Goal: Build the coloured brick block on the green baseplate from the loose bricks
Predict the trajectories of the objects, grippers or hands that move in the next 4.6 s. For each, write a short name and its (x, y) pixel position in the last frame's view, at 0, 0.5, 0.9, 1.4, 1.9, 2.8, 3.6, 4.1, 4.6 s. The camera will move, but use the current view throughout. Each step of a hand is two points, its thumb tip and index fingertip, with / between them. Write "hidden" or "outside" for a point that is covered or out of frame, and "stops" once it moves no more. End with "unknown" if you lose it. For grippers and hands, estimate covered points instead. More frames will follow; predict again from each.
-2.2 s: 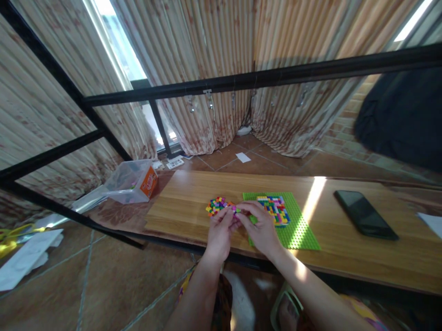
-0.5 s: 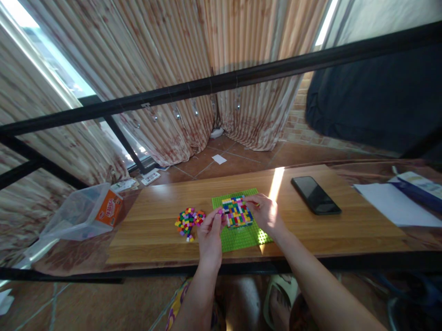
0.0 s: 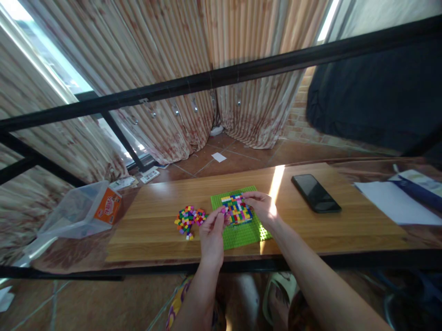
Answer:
left hand: (224, 214)/(224, 210) (226, 214)/(225, 209) (220, 211)/(220, 207) (217, 208)/(219, 207) (224, 210)/(228, 211) (226, 213)/(225, 211) (222, 213)/(221, 213) stops
right hand: (244, 199)/(242, 198) (241, 199)/(242, 197) (244, 192)/(241, 190) (244, 198)/(243, 195) (231, 210)/(229, 215) (244, 200)/(242, 203) (236, 206)/(235, 206) stops

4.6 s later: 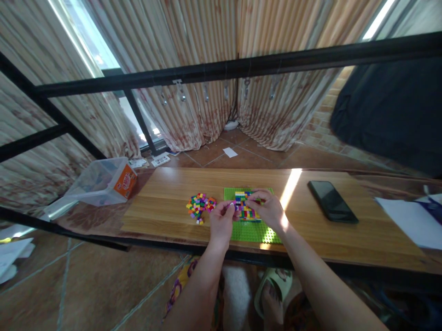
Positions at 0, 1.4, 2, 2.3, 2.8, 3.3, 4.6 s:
right hand: (246, 200)/(247, 200) (252, 200)/(251, 202) (250, 197)/(251, 199) (249, 198)/(251, 199) (252, 197)/(250, 196) (240, 206)/(237, 208) (253, 199)/(252, 201)

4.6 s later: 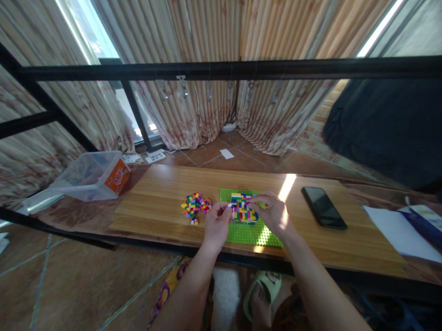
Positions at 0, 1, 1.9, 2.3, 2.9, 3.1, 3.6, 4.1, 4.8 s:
handful of pink and purple bricks: (230, 206) (232, 207) (239, 210) (240, 210) (232, 208) (232, 208) (233, 208) (234, 207) (240, 210)
left hand: (233, 207)/(232, 208) (234, 209)/(234, 209) (243, 213)/(241, 212) (244, 213)/(243, 212) (234, 209)/(234, 209) (234, 210)/(234, 210) (235, 211)/(235, 211) (238, 210)/(237, 210) (241, 213)/(238, 212)
right hand: (249, 202)/(248, 204) (249, 202)/(250, 203) (242, 210)/(241, 215) (243, 210)/(241, 214) (253, 202)/(252, 204) (251, 202)/(250, 203) (248, 201)/(253, 200) (246, 202)/(246, 201) (247, 205)/(242, 209)

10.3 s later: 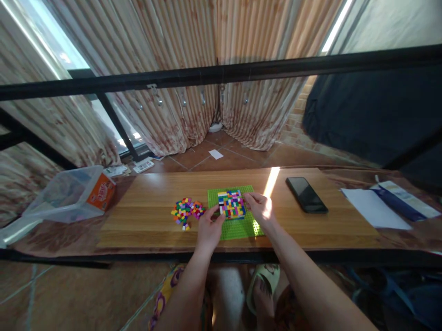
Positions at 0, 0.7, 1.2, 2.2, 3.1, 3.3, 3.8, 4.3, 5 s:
small purple brick: hidden hidden hidden hidden hidden (184, 219) (205, 213) (215, 212) (245, 196)
left hand: (223, 215)/(224, 206) (220, 214)/(219, 205) (181, 226)/(176, 221) (180, 227)/(183, 218) (184, 223)/(187, 222) (186, 220)/(188, 220) (206, 217)/(207, 215) (217, 214)/(215, 215) (213, 213)/(212, 213)
right hand: (244, 194)/(241, 198) (238, 197)/(240, 199) (247, 193)/(246, 194) (240, 194)/(239, 192) (236, 196)/(235, 196) (231, 197)/(229, 196) (210, 209)/(208, 207) (215, 214)/(215, 215) (244, 197)/(243, 198)

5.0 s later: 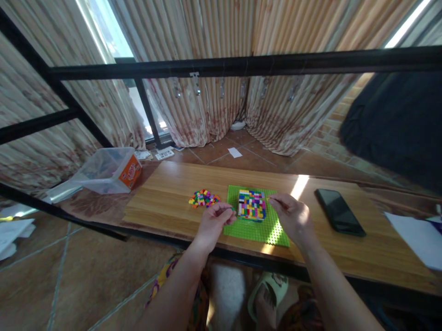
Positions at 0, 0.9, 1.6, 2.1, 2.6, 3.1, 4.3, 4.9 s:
small purple brick: (270, 199) (261, 201) hidden hidden hidden hidden hidden hidden
small green brick: (234, 213) (230, 213) (234, 211) (239, 212) (264, 201) (261, 203) hidden hidden
small lilac brick: hidden hidden hidden hidden (233, 213) (232, 212) (255, 203) (257, 203)
left hand: (235, 209)/(232, 209) (233, 210)/(230, 210) (237, 211)/(234, 209) (241, 214)/(239, 214) (236, 212)/(233, 211) (236, 213)/(234, 211) (253, 205)/(256, 206) (257, 207)/(258, 210)
right hand: (269, 200)/(267, 200) (259, 202)/(262, 202) (255, 203)/(254, 202) (240, 210)/(238, 212) (266, 203)/(263, 204) (262, 203)/(260, 205) (269, 195)/(267, 198) (263, 198)/(260, 200)

